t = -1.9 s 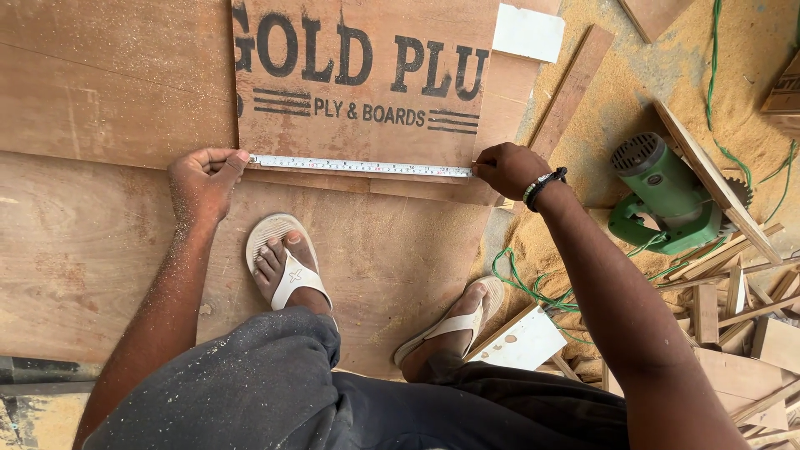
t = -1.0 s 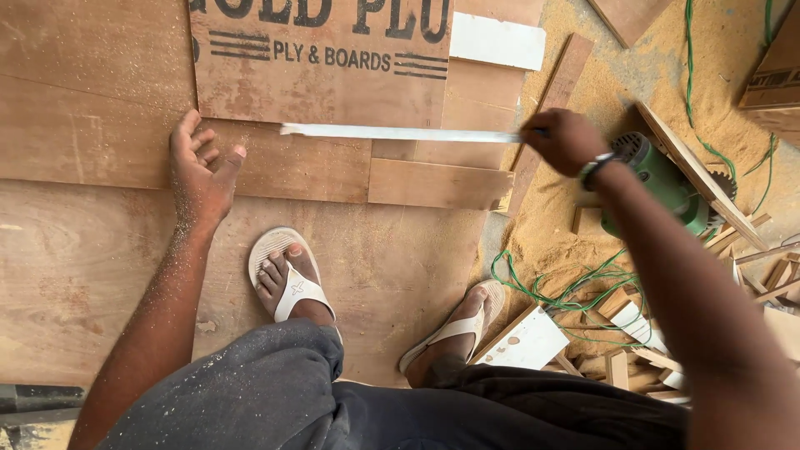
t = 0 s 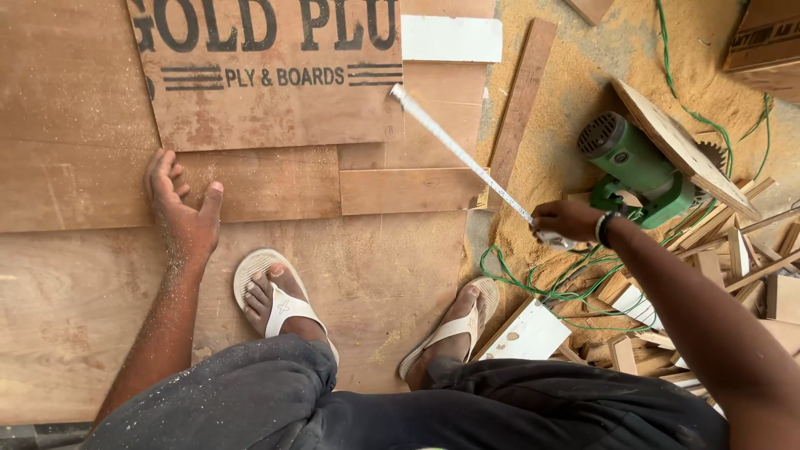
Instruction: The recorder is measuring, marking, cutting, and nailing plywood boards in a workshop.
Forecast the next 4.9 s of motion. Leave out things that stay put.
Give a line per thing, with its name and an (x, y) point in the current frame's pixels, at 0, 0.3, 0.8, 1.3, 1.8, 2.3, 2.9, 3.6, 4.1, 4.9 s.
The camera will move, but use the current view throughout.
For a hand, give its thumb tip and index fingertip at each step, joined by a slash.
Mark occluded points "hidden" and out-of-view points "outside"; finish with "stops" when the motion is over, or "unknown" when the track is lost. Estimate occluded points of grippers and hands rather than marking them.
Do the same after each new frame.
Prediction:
tape measure: (551, 234) (487, 258) (433, 269) (428, 276) (430, 264) (455, 245) (372, 228) (446, 152) (414, 140) (431, 128)
left hand: (218, 187)/(170, 151) (219, 187)/(172, 150) (289, 202)/(281, 149) (365, 182)/(391, 134) (369, 182)/(392, 132) (328, 173)/(325, 123) (245, 157)/(194, 82) (126, 112)/(105, 97) (161, 118)/(125, 110) (170, 128)/(128, 109)
right hand: (533, 224)/(535, 234) (480, 236)/(474, 246) (426, 247)/(422, 255) (420, 253)/(415, 261) (424, 238)/(417, 246) (445, 219)/(438, 229) (359, 199)/(355, 209) (433, 147)/(436, 156) (403, 138)/(414, 144) (419, 128)/(435, 131)

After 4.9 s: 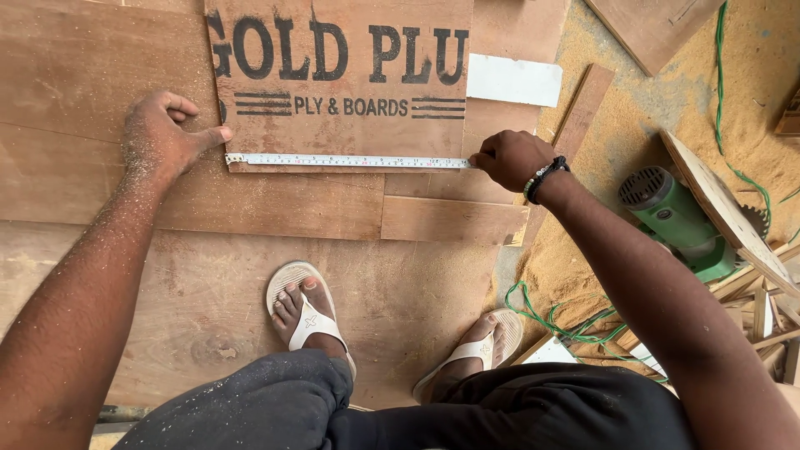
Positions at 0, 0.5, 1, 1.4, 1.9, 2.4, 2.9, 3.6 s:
plywood piece printed GOLD PLU: (340, 80) (355, 83) (361, 90) (362, 89) (360, 84) (359, 74) stops
tape measure: (482, 162) (481, 210) (458, 247) (459, 246) (472, 226) (605, 188) (452, 306) (518, 285)
left hand: (231, 138)/(193, 117) (252, 149)/(251, 163) (298, 177)/(290, 190) (298, 177)/(289, 190) (293, 171)/(284, 184) (166, 194)/(157, 200) (442, 306)/(435, 303) (341, 210)/(340, 213)
right hand: (472, 162)/(485, 165) (463, 187)/(466, 204) (439, 217)/(441, 238) (440, 215)/(440, 238) (460, 197)/(459, 213) (625, 145)/(628, 135) (454, 309)/(436, 252) (505, 287)/(507, 280)

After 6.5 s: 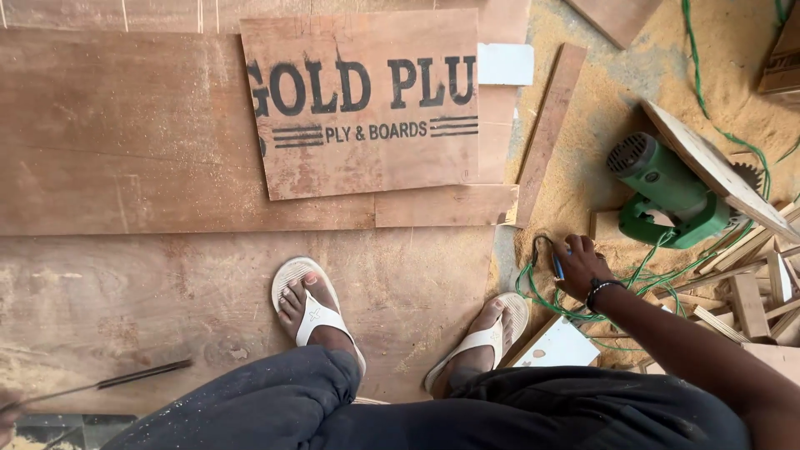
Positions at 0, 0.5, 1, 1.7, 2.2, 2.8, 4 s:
tape measure: (559, 266) (552, 284) (443, 237) (506, 173) (477, 173) (494, 172) (496, 166)
black metal try square: (119, 379) (192, 273) stops
left hand: (52, 340)/(46, 368) (318, 224)/(308, 232) (433, 261)/(427, 247) (304, 166)/(300, 172) (272, 179)/(267, 185) (336, 205)/(309, 158) (378, 235)/(369, 172)
right hand: (555, 285)/(556, 247) (539, 274)/(542, 261) (451, 204)/(440, 216) (509, 170)/(515, 170) (475, 169)/(488, 175) (486, 172)/(484, 172) (710, 181)/(692, 184)

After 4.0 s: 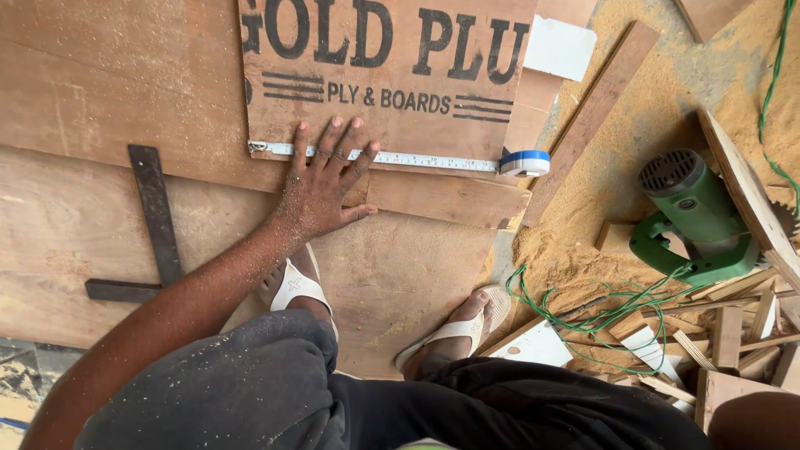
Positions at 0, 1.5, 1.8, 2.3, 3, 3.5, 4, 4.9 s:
plywood piece printed GOLD PLU: (381, 72) (381, 72) (381, 72) (381, 72) (381, 72) (360, 58) (311, 60) (311, 60)
tape measure: (524, 164) (527, 145) (531, 142) (507, 157) (512, 273) (521, 262) stops
black metal try square: (158, 225) (158, 225) (158, 225) (158, 225) (150, 225) (147, 204) (158, 196) (401, 85)
pink pencil: hidden (520, 172) (533, 176) (540, 162) (561, 283) (504, 143) (486, 153) (405, 179)
left hand: (374, 214)/(376, 143) (371, 214)/(372, 143) (371, 212)/(372, 142) (344, 172)/(339, 161) (183, 262)/(134, 258) (208, 277)/(157, 245) (188, 307)/(168, 277) (325, 191)/(336, 155)
right hand: (775, 246)/(748, 240) (484, 165)/(478, 161) (488, 154)/(480, 144) (499, 162)/(522, 133) (517, 275)/(511, 258) (474, 131)/(482, 138) (457, 150)/(476, 166) (382, 177)/(372, 191)

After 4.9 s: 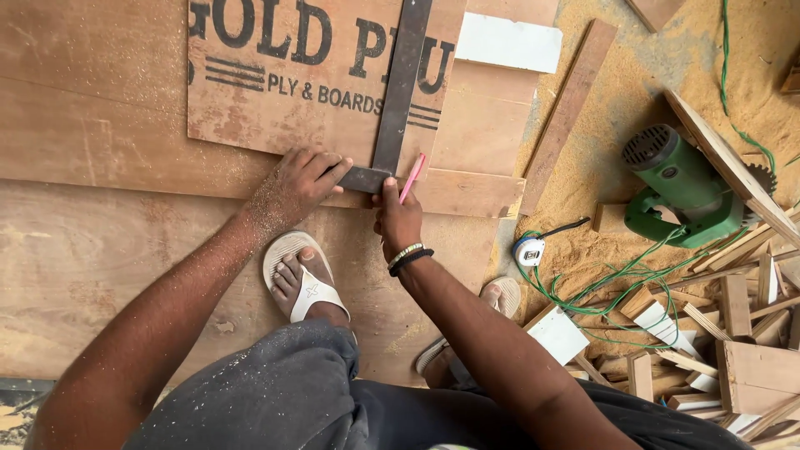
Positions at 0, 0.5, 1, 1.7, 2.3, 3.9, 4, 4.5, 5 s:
black metal try square: (400, 94) (398, 92) (402, 84) (404, 86) (404, 78) (392, 78) (390, 84) (394, 76) (391, 71)
pink pencil: (411, 179) (410, 176) (431, 170) (433, 166) (460, 72) hidden hidden hidden hidden
green circular saw: (694, 185) (694, 185) (694, 185) (694, 185) (694, 185) (694, 185) (694, 185) (688, 192) (751, 126)
left hand: (339, 195)/(347, 160) (342, 194)/(351, 165) (359, 196)/(373, 118) (362, 195)/(387, 118) (359, 193)/(393, 115) (346, 195)/(348, 161) (341, 194)/(344, 162) (352, 190)/(351, 154) (371, 184)/(372, 153)
right hand: (389, 179)/(381, 193) (392, 179)/(379, 188) (413, 169)/(401, 182) (414, 167)/(403, 182) (451, 64)/(448, 35) outside outside/(770, 284) (674, 228)/(644, 213) outside/(796, 150)

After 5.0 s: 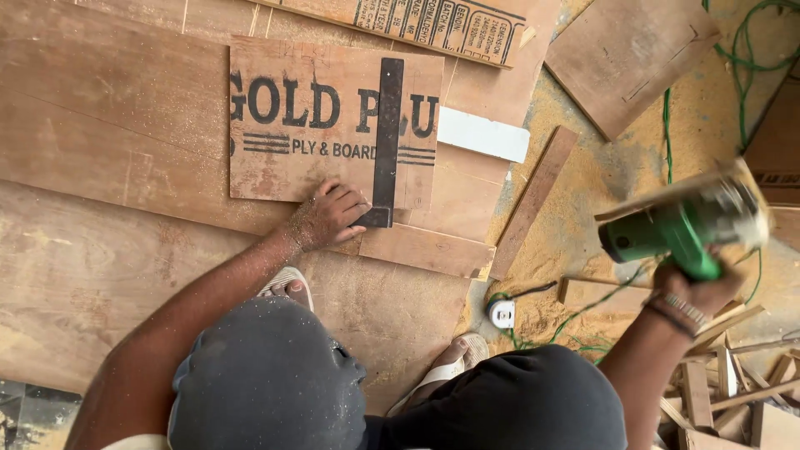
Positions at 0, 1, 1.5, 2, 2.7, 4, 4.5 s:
plywood piece printed GOLD PLU: (334, 122) (320, 127) (325, 134) (325, 143) (323, 135) (322, 126) (320, 121)
black metal try square: (388, 145) (385, 133) (386, 144) (385, 151) (385, 145) (379, 133) (378, 127)
green circular saw: (685, 225) (466, 221) (446, 224) (443, 222) (442, 219) (440, 199) (436, 166)
left hand: (360, 234)/(364, 208) (369, 228)/(374, 164) (363, 227)/(371, 166) (363, 224)/(372, 163) (363, 224)/(373, 166) (355, 225)/(367, 167) (354, 226)/(366, 168)
right hand: (730, 258)/(719, 249) (515, 272)/(477, 253) (500, 272)/(466, 260) (508, 269)/(471, 262) (508, 264)/(471, 258) (505, 242)/(467, 239) (501, 201)/(465, 204)

